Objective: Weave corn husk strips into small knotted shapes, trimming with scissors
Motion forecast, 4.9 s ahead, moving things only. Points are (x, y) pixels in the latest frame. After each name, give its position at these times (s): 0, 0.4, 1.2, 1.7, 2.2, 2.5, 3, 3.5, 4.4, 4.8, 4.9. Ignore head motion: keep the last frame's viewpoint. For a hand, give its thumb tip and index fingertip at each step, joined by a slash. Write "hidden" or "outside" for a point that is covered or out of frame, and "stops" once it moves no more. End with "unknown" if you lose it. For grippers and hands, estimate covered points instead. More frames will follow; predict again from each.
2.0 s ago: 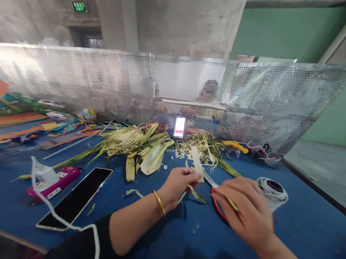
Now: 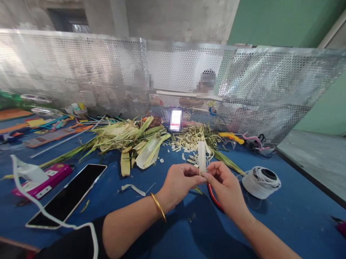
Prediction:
left hand: (208, 179)/(204, 179) (203, 173)/(199, 174) (204, 173)/(201, 176) (203, 172)/(203, 175) (202, 169)/(200, 178) (203, 172)/(199, 179) (203, 171)/(202, 176) (202, 169)/(201, 178) (206, 174)/(204, 178) (204, 173)/(200, 178) (204, 174)/(200, 178)
right hand: (203, 173)/(207, 171) (210, 175)/(203, 174) (208, 174)/(204, 177) (205, 173)/(205, 170) (205, 175)/(204, 176) (209, 178)/(201, 176) (205, 172)/(204, 176) (206, 175)/(203, 175) (206, 172)/(207, 173) (207, 175)/(203, 176) (207, 175)/(202, 176)

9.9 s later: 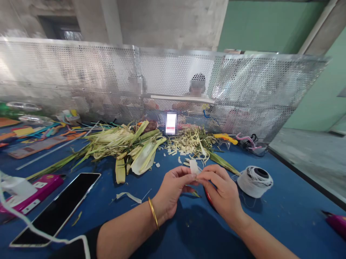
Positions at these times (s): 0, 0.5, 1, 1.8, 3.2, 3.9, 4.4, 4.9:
pale corn husk strip: (194, 168) (197, 168) (195, 168) (198, 169) (195, 170) (195, 172) (194, 174) (196, 175)
right hand: (201, 178)/(197, 179) (200, 175)/(200, 178) (201, 175)/(201, 173) (201, 176)/(202, 176) (200, 175)/(199, 178) (201, 179)/(196, 179) (199, 178)/(197, 180) (201, 176)/(201, 169)

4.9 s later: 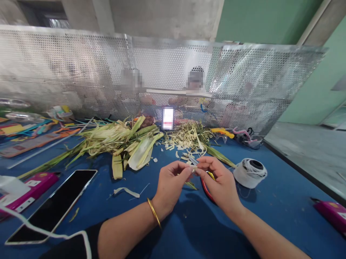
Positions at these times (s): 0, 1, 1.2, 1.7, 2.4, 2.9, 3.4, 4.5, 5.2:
pale corn husk strip: (193, 168) (191, 169) (192, 170) (196, 168) (194, 169) (194, 168) (194, 167) (190, 158) (201, 186)
thin white thread: hidden hidden hidden hidden hidden hidden hidden (201, 153) (186, 209)
left hand: (194, 168)/(194, 172) (193, 168)/(191, 174) (194, 168)/(193, 171) (197, 170)/(196, 172) (192, 168)/(194, 173) (200, 171)/(198, 168) (200, 170)/(197, 173) (195, 156)/(193, 159) (206, 186)/(200, 189)
right hand: (198, 169)/(198, 162) (198, 172)/(192, 171) (199, 171)/(193, 172) (197, 168)/(197, 168) (194, 171)/(196, 174) (195, 171)/(195, 175) (196, 169)/(192, 171) (214, 152)/(211, 158) (193, 213)/(189, 213)

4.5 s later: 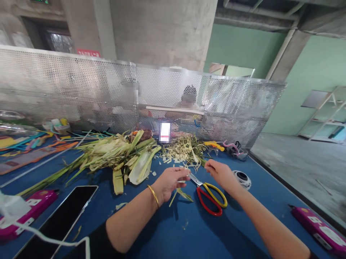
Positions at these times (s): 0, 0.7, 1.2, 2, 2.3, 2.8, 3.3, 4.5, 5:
pale corn husk strip: (188, 172) (198, 198) (196, 197) (189, 188) (189, 188) (190, 190) (190, 189) (192, 192) (188, 181)
red and yellow scissors: (207, 194) (207, 194) (207, 194) (206, 191) (228, 209) (244, 230) (226, 210) (230, 212) (230, 212)
thin white thread: (197, 167) (186, 219) (187, 222) (189, 213) (188, 213) (188, 212) (187, 218) hidden (193, 213)
left hand: (193, 171)/(190, 173) (202, 197)/(197, 200) (201, 196)/(196, 199) (192, 188)/(189, 193) (191, 188)/(189, 192) (193, 190)/(190, 195) (192, 189)/(190, 194) (194, 193)/(192, 199) (192, 183)/(188, 184)
right hand: (207, 166)/(206, 171) (193, 222)/(189, 224) (213, 210)/(207, 197) (216, 202)/(210, 188) (231, 220)/(222, 200) (239, 219)/(227, 220) (226, 213)/(225, 205) (193, 195)/(192, 197) (220, 204)/(208, 204)

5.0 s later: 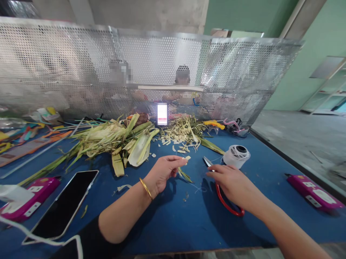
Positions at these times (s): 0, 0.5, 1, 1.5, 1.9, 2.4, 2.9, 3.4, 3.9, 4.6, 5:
pale corn husk strip: (187, 160) (185, 158) (186, 159) (186, 160) (191, 157) (189, 156) (190, 156) (190, 153) (186, 163) (184, 164) (184, 165)
crossed green husk piece: (184, 176) (184, 176) (184, 176) (184, 176) (184, 169) (181, 162) stops
left hand: (190, 161)/(186, 163) (187, 159)/(186, 162) (186, 160)/(186, 163) (176, 162)/(174, 172) (182, 168)/(185, 173) (188, 161)/(191, 163) (186, 158)/(190, 160) (184, 158)/(186, 160) (190, 161)/(190, 167) (189, 164)/(188, 170) (186, 164)/(187, 169)
right hand: (218, 178)/(207, 179) (185, 162)/(184, 160) (188, 162)/(184, 163) (190, 162)/(192, 164) (186, 163)/(188, 165) (188, 158)/(189, 160) (190, 157)/(190, 160) (195, 154)/(197, 156) (193, 160)/(187, 163) (191, 163)/(183, 166) (193, 166)/(184, 168)

